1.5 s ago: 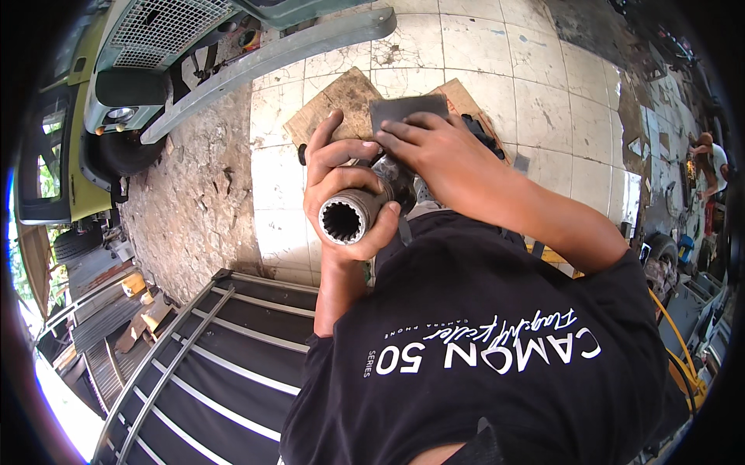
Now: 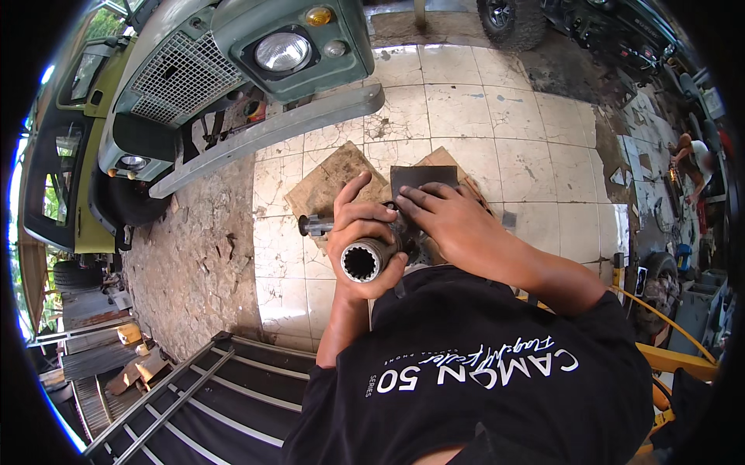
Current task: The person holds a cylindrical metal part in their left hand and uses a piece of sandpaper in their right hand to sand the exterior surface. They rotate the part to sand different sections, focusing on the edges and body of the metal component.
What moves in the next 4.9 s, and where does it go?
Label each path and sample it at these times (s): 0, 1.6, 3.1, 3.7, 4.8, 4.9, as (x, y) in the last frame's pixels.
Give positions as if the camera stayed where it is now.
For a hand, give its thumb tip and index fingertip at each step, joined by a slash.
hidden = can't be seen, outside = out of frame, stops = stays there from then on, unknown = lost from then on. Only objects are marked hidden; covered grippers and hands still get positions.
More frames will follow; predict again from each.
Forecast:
splined metal driveshaft yoke: (380, 245) (390, 254) (398, 259) (386, 257) (370, 261) (379, 263)
sheet of sandpaper: (424, 185) (437, 203) (417, 196) (422, 202) (388, 196) (412, 201)
left hand: (399, 255)/(388, 241) (407, 263)/(396, 246) (420, 267)/(409, 251) (407, 263)/(394, 245) (396, 263)/(378, 247) (403, 261)/(384, 247)
right hand: (428, 223)/(403, 199) (445, 243)/(418, 212) (431, 231)/(400, 204) (441, 236)/(413, 206) (415, 224)/(376, 204) (441, 234)/(401, 212)

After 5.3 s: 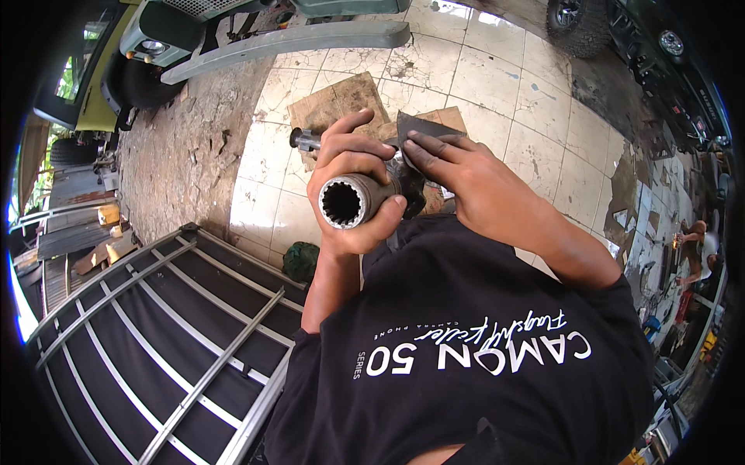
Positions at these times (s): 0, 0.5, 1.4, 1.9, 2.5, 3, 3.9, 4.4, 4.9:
splined metal driveshaft yoke: (372, 192) (412, 217) (335, 192) (324, 205) (332, 190) (321, 189) (317, 193) stops
sheet of sandpaper: (427, 133) (440, 146) (414, 143) (382, 143) (389, 130) (389, 136) (379, 138) (385, 144) (376, 142)
left hand: (398, 200)/(383, 177) (439, 225)/(421, 200) (356, 205)/(339, 171) (346, 214)/(327, 185) (365, 170)/(342, 168) (348, 167)/(331, 165) (335, 171)/(324, 167) (349, 175)/(331, 171) (339, 179)/(323, 173)
right hand: (447, 179)/(410, 141) (457, 189)/(421, 154) (431, 197)/(394, 156) (391, 190)/(360, 155) (381, 185)/(364, 149) (381, 192)/(364, 158) (370, 185)/(358, 149) (379, 196)/(357, 159) (374, 183)/(356, 150)

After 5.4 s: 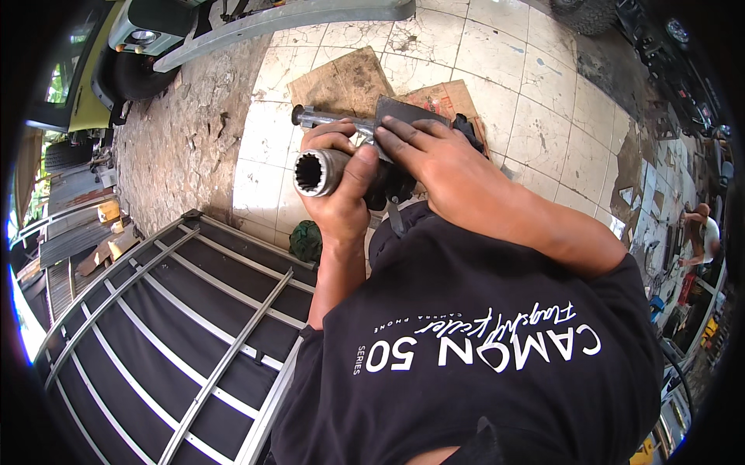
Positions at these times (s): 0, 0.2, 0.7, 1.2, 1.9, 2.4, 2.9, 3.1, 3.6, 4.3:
splined metal driveshaft yoke: (342, 170) (351, 178) (361, 182) (359, 182) (362, 137) (386, 143) (359, 140) stops
sheet of sandpaper: (410, 119) (392, 111) (417, 137) (410, 130) (409, 95) (419, 104) (430, 114) (407, 104) (402, 109) (423, 107)
left hand: (371, 157)/(350, 149) (371, 177)/(350, 164) (367, 204)/(348, 179) (373, 209)/(347, 182) (320, 110)/(320, 103) (414, 148)/(401, 120) (330, 119)/(318, 106) (341, 112)/(320, 103) (336, 105)/(322, 103) (384, 114)/(356, 107)
right hand: (411, 166)/(385, 131) (411, 148)/(374, 118) (438, 166)/(403, 137) (412, 150)/(395, 134) (432, 96)/(400, 101) (424, 108)/(401, 122) (448, 139)/(436, 111) (403, 164)/(396, 111) (396, 162)/(391, 121) (435, 159)/(398, 115)

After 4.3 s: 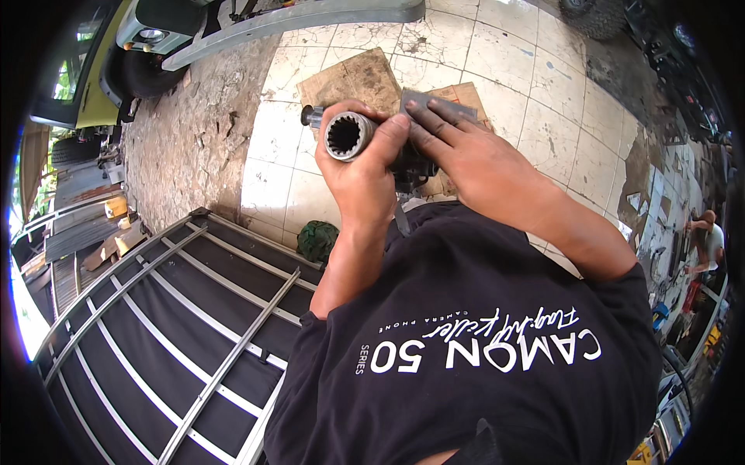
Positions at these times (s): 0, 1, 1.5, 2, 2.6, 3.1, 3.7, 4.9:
splined metal driveshaft yoke: (370, 142) (359, 138) (348, 138) (351, 131) (386, 112) (362, 108) (364, 124) (331, 148)
sheet of sandpaper: (436, 113) (434, 109) (432, 111) (430, 93) (465, 86) (450, 89) (442, 92) hidden
left hand: (398, 119)/(370, 112) (386, 113)/(359, 110) (369, 112)/(341, 109) (377, 106)/(348, 98) (416, 86)/(384, 77) (391, 83)/(364, 79) (392, 98)/(361, 93) (351, 121)/(322, 124)
right hand: (447, 165)/(412, 120) (420, 162)/(399, 119) (416, 164)/(396, 122) (413, 147)/(393, 103) (442, 138)/(424, 92) (427, 142)/(411, 94) (423, 144)/(407, 98) unknown

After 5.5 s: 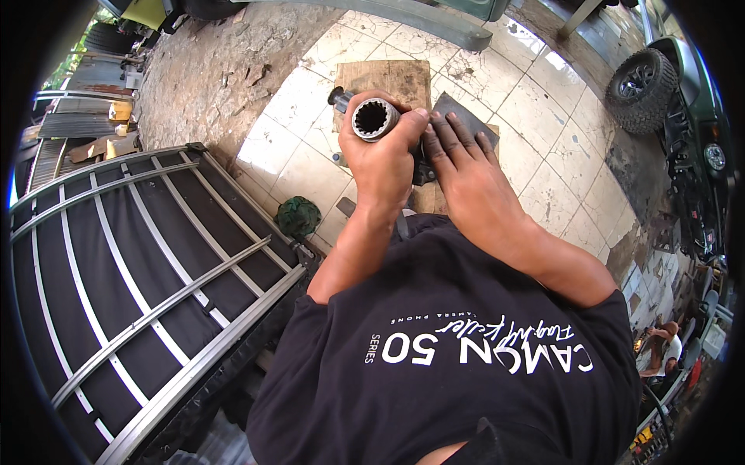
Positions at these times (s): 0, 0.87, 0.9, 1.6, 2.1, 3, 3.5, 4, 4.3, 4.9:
splined metal driveshaft yoke: (389, 124) (385, 125) (387, 126) (397, 134) (384, 129) (383, 136) (380, 135) (367, 133) (372, 133) (380, 133)
sheet of sandpaper: (461, 126) (461, 131) (462, 131) (469, 133) (461, 122) (451, 126) (455, 137) (443, 123) (443, 118) (449, 125)
left hand: (417, 110)/(393, 100) (418, 111)/(392, 102) (418, 111)/(392, 102) (425, 122)/(400, 110) (415, 117)/(390, 106) (415, 126)/(388, 108) (411, 129)/(387, 114) (394, 122)/(369, 108) (399, 123)/(373, 111) (407, 124)/(385, 113)
right hand: (446, 173)/(432, 128) (442, 175)/(432, 131) (443, 181)/(433, 137) (450, 181)/(441, 135) (435, 165)/(430, 116) (433, 157)/(420, 115) (445, 184)/(429, 138) (420, 166)/(412, 121) (419, 156)/(410, 113) (430, 162)/(418, 121)

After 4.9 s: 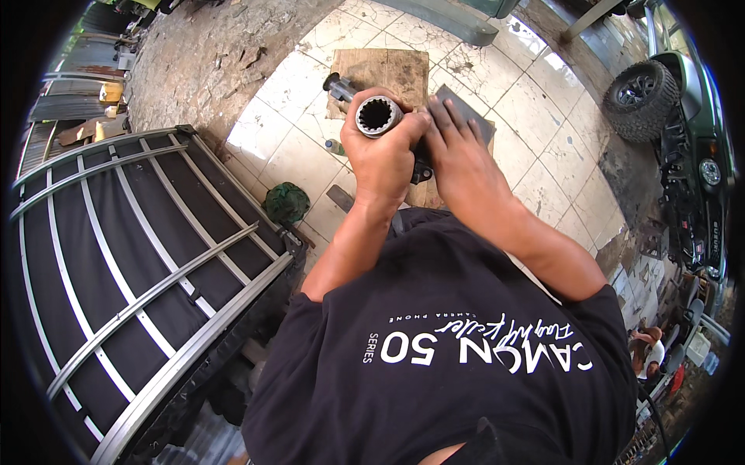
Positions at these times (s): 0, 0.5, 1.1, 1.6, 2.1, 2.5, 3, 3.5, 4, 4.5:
splined metal driveshaft yoke: (392, 121) (394, 123) (395, 131) (415, 140) (406, 144) (346, 104) (273, 85) (273, 102) (289, 91) (307, 96)
sheet of sandpaper: (461, 119) (465, 129) (463, 130) (475, 128) (478, 135) (423, 92) (354, 78) (350, 72) (378, 83) (366, 65)
left hand: (421, 114)/(399, 100) (425, 116)/(402, 102) (425, 126)/(400, 112) (441, 129)/(417, 118) (433, 130)/(408, 122) (371, 91)/(346, 84) (295, 71)/(277, 67) (294, 81)/(270, 80) (309, 69)/(282, 71) (287, 81)/(262, 74)
right hand: (439, 155)/(430, 111) (446, 168)/(437, 123) (445, 166)/(431, 122) (458, 171)/(442, 126) (461, 176)/(443, 134) (408, 136)/(389, 91) (341, 124)/(322, 84) (345, 122)/(322, 80) (373, 144)/(344, 98) (392, 84)/(365, 34)

